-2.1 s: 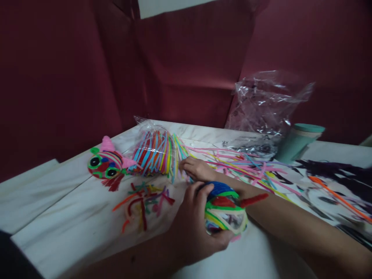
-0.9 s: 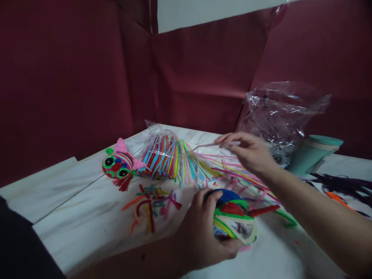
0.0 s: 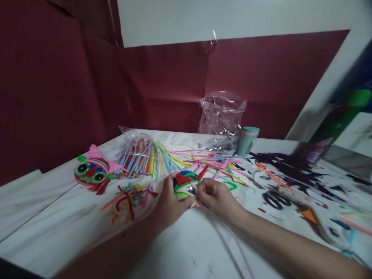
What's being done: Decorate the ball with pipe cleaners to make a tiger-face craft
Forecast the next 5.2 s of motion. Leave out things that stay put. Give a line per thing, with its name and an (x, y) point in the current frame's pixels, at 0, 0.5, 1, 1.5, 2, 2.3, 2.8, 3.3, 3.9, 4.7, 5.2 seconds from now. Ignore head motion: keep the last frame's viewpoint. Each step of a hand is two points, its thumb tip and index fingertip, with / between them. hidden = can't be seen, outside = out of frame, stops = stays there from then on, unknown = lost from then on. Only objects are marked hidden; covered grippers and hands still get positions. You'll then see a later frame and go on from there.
long pale pink pipe cleaner: (231, 232) (231, 234) (205, 200) (200, 201) (196, 202) (196, 203) (196, 201) (214, 218) (219, 220) (197, 201) (192, 197)
left hand: (188, 196)/(179, 175) (188, 188)/(177, 174) (184, 183)/(177, 175) (185, 184)/(177, 174) (189, 190)/(178, 174) (189, 189)/(179, 174) (186, 184)/(179, 174) (187, 187)/(180, 175) (187, 186)/(179, 174) (187, 186)/(179, 174) (186, 183)/(180, 172)
right hand: (194, 189)/(200, 196) (194, 197)/(198, 202) (201, 196)/(199, 200) (198, 199)/(197, 206) (199, 205)/(200, 207) (200, 208)/(201, 209) (198, 206)/(200, 209) (201, 201)/(204, 202) (200, 200)/(204, 201) (199, 203)/(195, 208) (198, 201)/(198, 205)

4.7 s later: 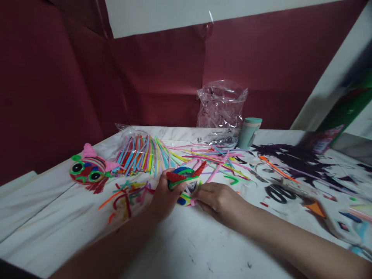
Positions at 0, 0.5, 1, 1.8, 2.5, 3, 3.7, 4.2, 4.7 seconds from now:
long pale pink pipe cleaner: (194, 198) (189, 194) (221, 184) hidden hidden hidden hidden hidden hidden
short purple pipe cleaner: hidden hidden hidden hidden (223, 176) (194, 190) (206, 208) (194, 197) (202, 206)
right hand: (195, 200)/(192, 205) (195, 198)/(195, 202) (213, 183)/(213, 187) (211, 167)/(208, 170) (214, 161)/(215, 163) (198, 195)/(199, 199) (197, 199)/(199, 203) stops

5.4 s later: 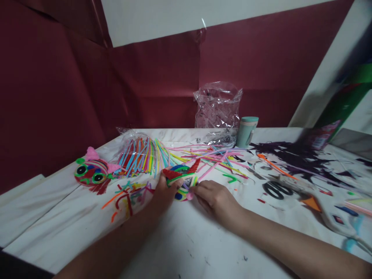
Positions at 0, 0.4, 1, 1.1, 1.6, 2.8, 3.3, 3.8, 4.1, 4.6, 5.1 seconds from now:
short purple pipe cleaner: (189, 188) (189, 191) (193, 191) (194, 189) (193, 177) (194, 176) (194, 177) (195, 174) (197, 174) (209, 196) (204, 194)
left hand: (182, 178)/(177, 176) (185, 182)/(176, 168) (188, 187)/(178, 169) (188, 187)/(178, 169) (186, 183)/(177, 168) (188, 184)/(179, 168) (188, 183)/(179, 169) (186, 181)/(178, 168) (188, 181)/(180, 169) (187, 180)/(179, 169) (188, 183)/(178, 169)
right hand: (197, 194)/(190, 196) (195, 194)/(192, 196) (197, 187)/(195, 189) (197, 185)/(197, 184) (195, 187)/(195, 191) (194, 190)/(195, 190) (194, 189)/(195, 190) (199, 188)/(192, 187) (201, 189)/(196, 190) (199, 188)/(205, 191) (195, 185)/(201, 192)

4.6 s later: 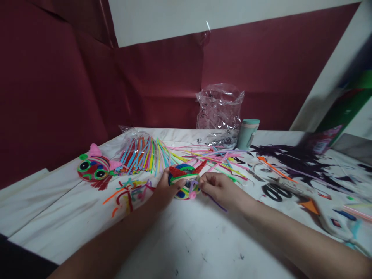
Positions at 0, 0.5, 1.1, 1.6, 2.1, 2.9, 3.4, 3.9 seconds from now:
short purple pipe cleaner: (208, 195) (204, 193) (194, 183) (194, 183) (194, 184) (202, 195) stops
left hand: (187, 178)/(180, 168) (188, 181)/(179, 167) (191, 191)/(179, 167) stops

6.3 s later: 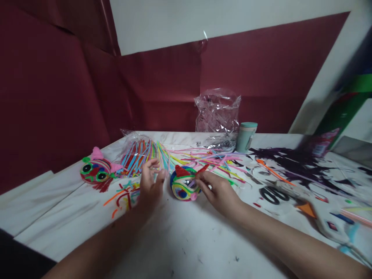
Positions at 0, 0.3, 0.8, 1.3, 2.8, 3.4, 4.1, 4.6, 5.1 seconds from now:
short purple pipe cleaner: (193, 181) (194, 185) (182, 210) (186, 218) (199, 184) (197, 181) (196, 186) (196, 187) (194, 184)
left hand: (163, 170)/(158, 162) (191, 187)/(187, 190) (183, 217)/(177, 231) (178, 224)/(170, 239) (175, 182)/(174, 177) (192, 194)/(187, 172) (195, 198)/(187, 172) (194, 191)/(188, 170) (188, 186)/(183, 172)
right hand: (197, 180)/(195, 186) (196, 179)/(199, 189) (193, 215)/(192, 227) (198, 222)/(195, 219) (203, 178)/(203, 184) (200, 181)/(198, 185) (198, 184)/(196, 187) (198, 183)/(196, 187) (201, 181)/(198, 184)

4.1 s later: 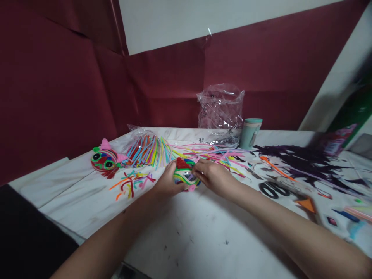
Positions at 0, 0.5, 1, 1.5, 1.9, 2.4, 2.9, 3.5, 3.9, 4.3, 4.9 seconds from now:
short purple pipe cleaner: (192, 175) (193, 176) (191, 174) (190, 176) (188, 174) (188, 173) (186, 172) (186, 173) stops
left hand: (191, 186)/(186, 163) (190, 179)/(186, 162) (185, 175)/(181, 163) (185, 176)/(182, 165) (184, 175)/(181, 164) (183, 173)/(179, 163) (184, 172)/(180, 162) (182, 170)/(180, 162) (184, 175)/(179, 164) (184, 175)/(179, 163) (182, 169)/(176, 163)
right hand: (194, 173)/(193, 176) (194, 173)/(193, 176) (197, 172)/(195, 174) (195, 174)/(194, 177) (195, 177)/(190, 175) (194, 176)/(188, 174) (193, 179)/(187, 173) (193, 180)/(187, 174) (193, 180)/(187, 174) (193, 180)/(187, 173) (190, 182)/(185, 175)

